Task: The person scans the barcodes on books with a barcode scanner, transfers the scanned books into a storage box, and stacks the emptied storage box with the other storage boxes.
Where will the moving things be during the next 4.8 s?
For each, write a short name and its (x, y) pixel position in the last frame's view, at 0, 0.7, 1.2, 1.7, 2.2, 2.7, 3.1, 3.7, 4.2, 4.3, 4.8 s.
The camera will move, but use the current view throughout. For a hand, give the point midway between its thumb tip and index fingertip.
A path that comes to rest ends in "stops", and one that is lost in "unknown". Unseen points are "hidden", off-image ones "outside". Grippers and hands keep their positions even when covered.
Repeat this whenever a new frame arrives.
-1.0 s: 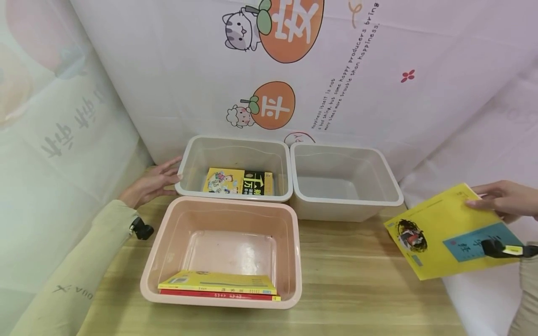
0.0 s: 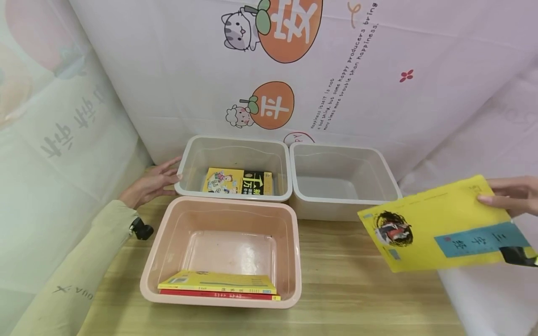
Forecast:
yellow book with blue label and round illustration: hidden (392, 176) (342, 162) (294, 163) (268, 162) (246, 167) (239, 182) stops

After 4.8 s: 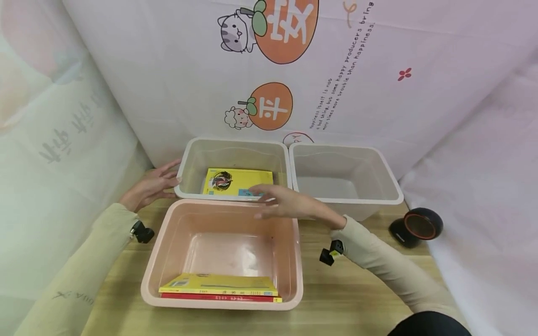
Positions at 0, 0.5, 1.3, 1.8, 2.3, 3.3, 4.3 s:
yellow book with blue label and illustrated figures: (219, 285) (219, 285) (218, 284) (217, 273) (220, 269) (239, 250) (308, 193)
right hand: (257, 204) (247, 260) (256, 290) (258, 273) (262, 268) (265, 234) (338, 163)

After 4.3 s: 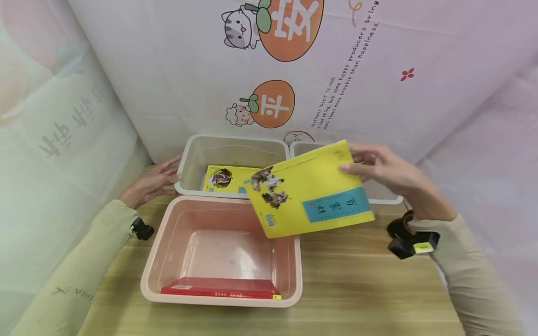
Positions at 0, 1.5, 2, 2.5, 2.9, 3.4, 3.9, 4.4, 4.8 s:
yellow book with blue label and illustrated figures: (309, 191) (449, 222) (449, 225) (450, 229) (438, 212) (384, 190) (323, 178) (276, 165) (253, 166)
right hand: (341, 162) (468, 182) unknown

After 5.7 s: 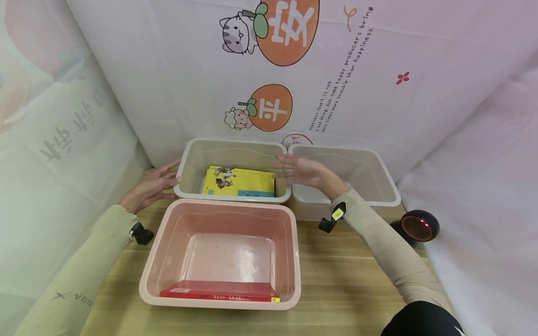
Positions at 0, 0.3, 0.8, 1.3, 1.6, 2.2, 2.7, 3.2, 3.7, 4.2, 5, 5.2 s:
red book with cream label: (219, 291) (219, 291) (219, 291) (219, 291) (219, 291) (219, 291) (220, 284) (218, 282) (215, 270) (235, 255) (293, 193) (313, 184)
right hand: (283, 157) (278, 160) (267, 185) (258, 219) (253, 237) (268, 292) (270, 285) (266, 277) (256, 256) (261, 233) (331, 164) (352, 156)

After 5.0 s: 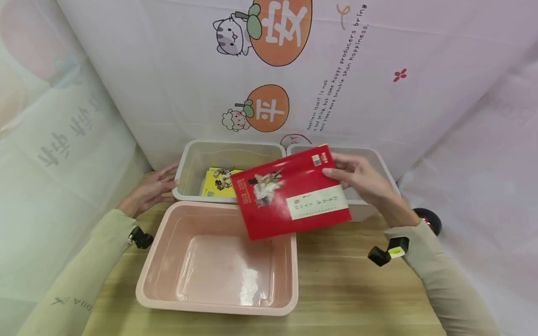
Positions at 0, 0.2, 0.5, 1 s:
red book with cream label: (291, 193) (311, 184) (339, 177) (393, 189)
right hand: (328, 164) (349, 155) (380, 144) (427, 156)

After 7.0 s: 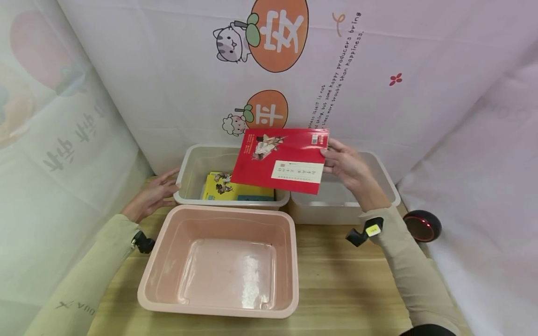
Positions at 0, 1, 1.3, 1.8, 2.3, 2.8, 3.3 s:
red book with cream label: (282, 160) (243, 173) (238, 186) stops
left hand: (184, 176) (184, 176) (184, 175) (184, 175) (184, 176) (177, 182) (173, 203)
right hand: (326, 143) (278, 152) (275, 157) (282, 160) (293, 161) (304, 169) (305, 216)

